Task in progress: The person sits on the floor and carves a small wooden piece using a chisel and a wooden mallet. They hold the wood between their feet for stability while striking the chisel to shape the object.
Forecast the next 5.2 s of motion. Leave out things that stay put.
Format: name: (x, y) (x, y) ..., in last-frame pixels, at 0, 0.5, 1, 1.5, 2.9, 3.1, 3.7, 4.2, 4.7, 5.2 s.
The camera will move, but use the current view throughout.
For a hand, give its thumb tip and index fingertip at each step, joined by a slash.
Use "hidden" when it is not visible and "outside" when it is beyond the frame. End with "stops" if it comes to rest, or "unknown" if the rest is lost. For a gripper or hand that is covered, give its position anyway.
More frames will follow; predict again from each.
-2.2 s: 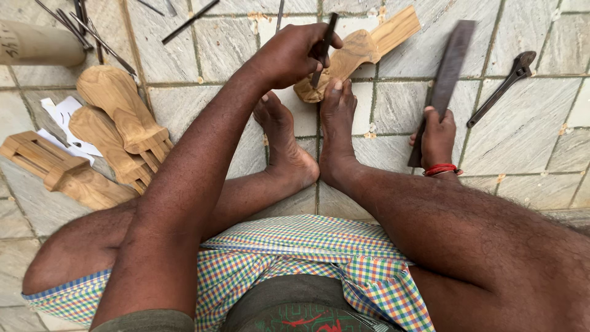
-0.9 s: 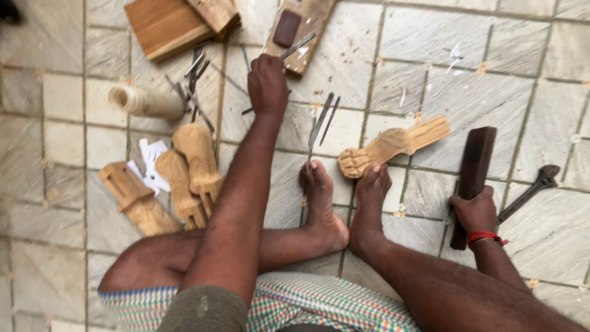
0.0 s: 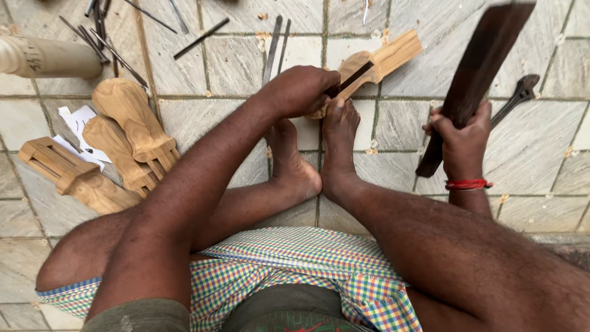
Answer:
light wooden paw-shaped carving: (366, 68) (366, 68) (366, 68) (366, 68) (366, 68) (366, 68) (366, 68) (366, 68) (366, 68) (376, 61)
dark wooden bar mallet: (472, 83) (407, 79) (445, 64) (474, 66) (437, 104) (429, 104) (430, 97) (418, 92) (456, 126) (438, 127)
dark narrow steel chisel: (350, 79) (352, 90) (347, 89) (344, 88) (343, 100) (339, 99) (338, 99) (325, 98) (406, 7) (391, 86)
left hand: (329, 97)/(333, 88) (329, 97)/(337, 92) (328, 96)/(332, 94) (330, 95)/(334, 93) (321, 98)/(331, 99) (322, 96)/(328, 97) (316, 96)/(329, 97) (308, 99)/(316, 96) (342, 51)/(347, 34) (350, 40)/(390, 75)
right hand: (438, 116)/(460, 103) (403, 114)/(438, 77) (406, 115)/(452, 76) (423, 113)/(479, 84) (401, 133)/(445, 104) (405, 136)/(442, 110) (402, 130)/(451, 99) (404, 126)/(439, 94) (442, 139)/(460, 135) (437, 131)/(462, 123)

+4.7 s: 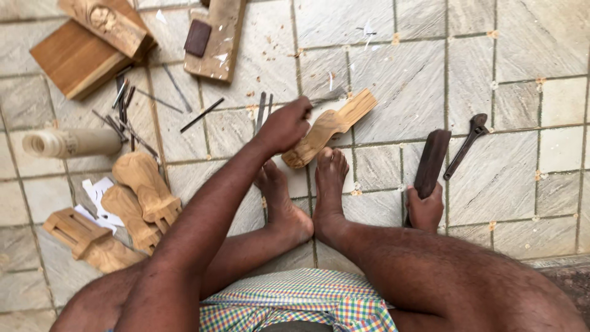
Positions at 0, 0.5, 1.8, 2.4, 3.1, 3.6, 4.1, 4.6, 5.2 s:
light wooden paw-shaped carving: (329, 125) (327, 130) (268, 175) (298, 180) stops
dark wooden bar mallet: (428, 173) (417, 175) (427, 198) hidden hidden hidden (440, 179) (440, 179) (449, 194)
dark narrow steel chisel: (323, 98) (314, 150) (266, 152) outside (172, 168) (226, 117) (282, 155) (250, 163) (262, 172)
left hand: (307, 125)/(308, 113) (314, 116)/(350, 138) (271, 170)/(255, 152) outside/(80, 321) (149, 196)/(132, 199) (224, 133)/(214, 138) (268, 177)/(264, 170) (266, 159)/(275, 156) (274, 164)/(270, 162)
right hand: (411, 186)/(426, 180) (404, 179)/(425, 170) (339, 185)/(343, 175) (428, 257)/(430, 227) (316, 208)/(313, 186) (300, 266)/(302, 262) (304, 271)/(305, 267) (447, 189)/(447, 185) (429, 212)/(433, 205)

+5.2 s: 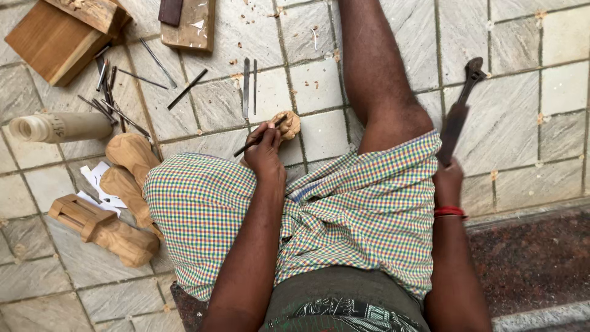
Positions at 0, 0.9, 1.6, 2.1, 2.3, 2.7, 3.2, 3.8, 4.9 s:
dark wooden bar mallet: (450, 140) (283, 180) (274, 178) (250, 182) (252, 173) (245, 178) (263, 166) (248, 178) (219, 179)
dark narrow steel chisel: (259, 136) (271, 136) (273, 141) (273, 138) stops
left hand: (270, 128)/(266, 126) (281, 129)/(280, 127) (285, 128)/(286, 126) (281, 130)/(283, 128) (284, 131)/(286, 128) (282, 133)/(285, 129) (288, 131)/(290, 129) stops
right hand: (430, 162)/(435, 155) (292, 194)/(259, 172) (292, 204)/(300, 175) (297, 208)/(257, 195) (291, 207)/(257, 189) (286, 206)/(253, 191) (291, 204)/(260, 189) (292, 204)/(255, 187) (273, 211)/(238, 194)

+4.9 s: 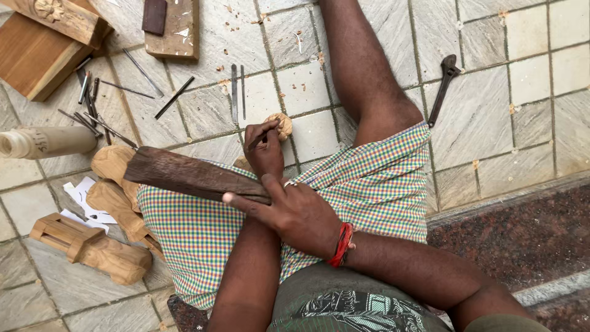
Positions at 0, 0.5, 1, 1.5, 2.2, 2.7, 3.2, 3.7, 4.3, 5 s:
dark wooden bar mallet: (212, 180) (246, 156) (238, 167) (227, 176) (252, 151) (242, 164) (248, 152) (235, 173) (229, 166) (237, 166)
right hand: (268, 208)/(232, 194) (282, 190)/(250, 170) (280, 191)/(251, 174) (275, 209)/(241, 191) (284, 193)/(259, 172) (288, 194)/(260, 176) (287, 188)/(256, 168) (280, 195)/(249, 180) (273, 202)/(246, 179) (282, 190)/(260, 176)

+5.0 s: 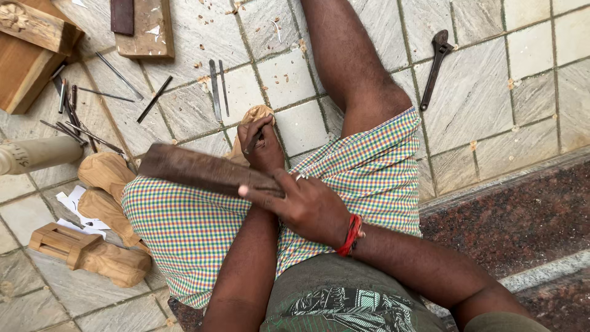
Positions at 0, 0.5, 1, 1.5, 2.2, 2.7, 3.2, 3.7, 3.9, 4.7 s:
dark wooden bar mallet: (221, 174) (243, 151) (329, 102) (321, 100) (318, 105) (298, 102) (198, 117) (261, 114) (316, 107) (480, 214)
flat steel chisel: (215, 90) (215, 90) (215, 90) (211, 87) (198, 99) (205, 136) (200, 144) (213, 153) (214, 161) outside
dark narrow steel chisel: (255, 136) (262, 136) (165, 106) (173, 121) stops
left hand: (267, 123)/(271, 120) (270, 123)/(273, 121) (191, 119)/(180, 114) (224, 101)/(215, 101) (217, 92)/(218, 93) (230, 116)/(227, 114) (232, 120)/(231, 115) (241, 119)/(240, 115) (238, 121)/(238, 117) (326, 262)/(327, 242)
right hand: (272, 195)/(246, 185) (279, 188)/(258, 165) (324, 123)/(338, 96) (315, 120)/(330, 95) (311, 120)/(326, 96) (293, 129)/(310, 95) (208, 108)/(177, 95) (282, 167)/(281, 114) (319, 170)/(335, 121) (457, 220)/(471, 221)

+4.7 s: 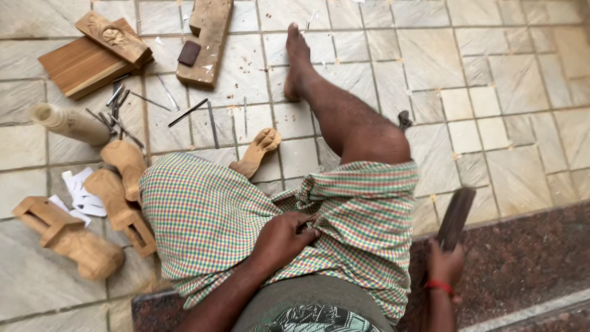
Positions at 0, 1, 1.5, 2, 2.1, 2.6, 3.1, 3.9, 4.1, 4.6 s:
dark wooden bar mallet: (451, 231) hidden hidden hidden hidden hidden hidden hidden hidden (418, 141)
flat steel chisel: (305, 225) (258, 198) (232, 183) (233, 155) (237, 155) (234, 150) (238, 145) (197, 160) (222, 154) (235, 146)
left hand: (319, 234)/(319, 220) (225, 195)/(230, 183) (213, 165)/(249, 165) (240, 147)/(236, 144) (241, 146)/(238, 144) (237, 140)/(237, 139) (242, 135)/(243, 133) (207, 152)/(203, 148) (232, 156)/(230, 152) (239, 137)/(239, 134)
right hand: (433, 237)/(446, 241) (415, 39)/(407, 16) (331, 220)/(336, 222) (336, 212)/(331, 184) (318, 195)/(316, 170) (262, 167)/(264, 149) (275, 161)/(278, 143) (443, 216)/(461, 215) (431, 204)/(446, 201) (401, 135)/(399, 123)

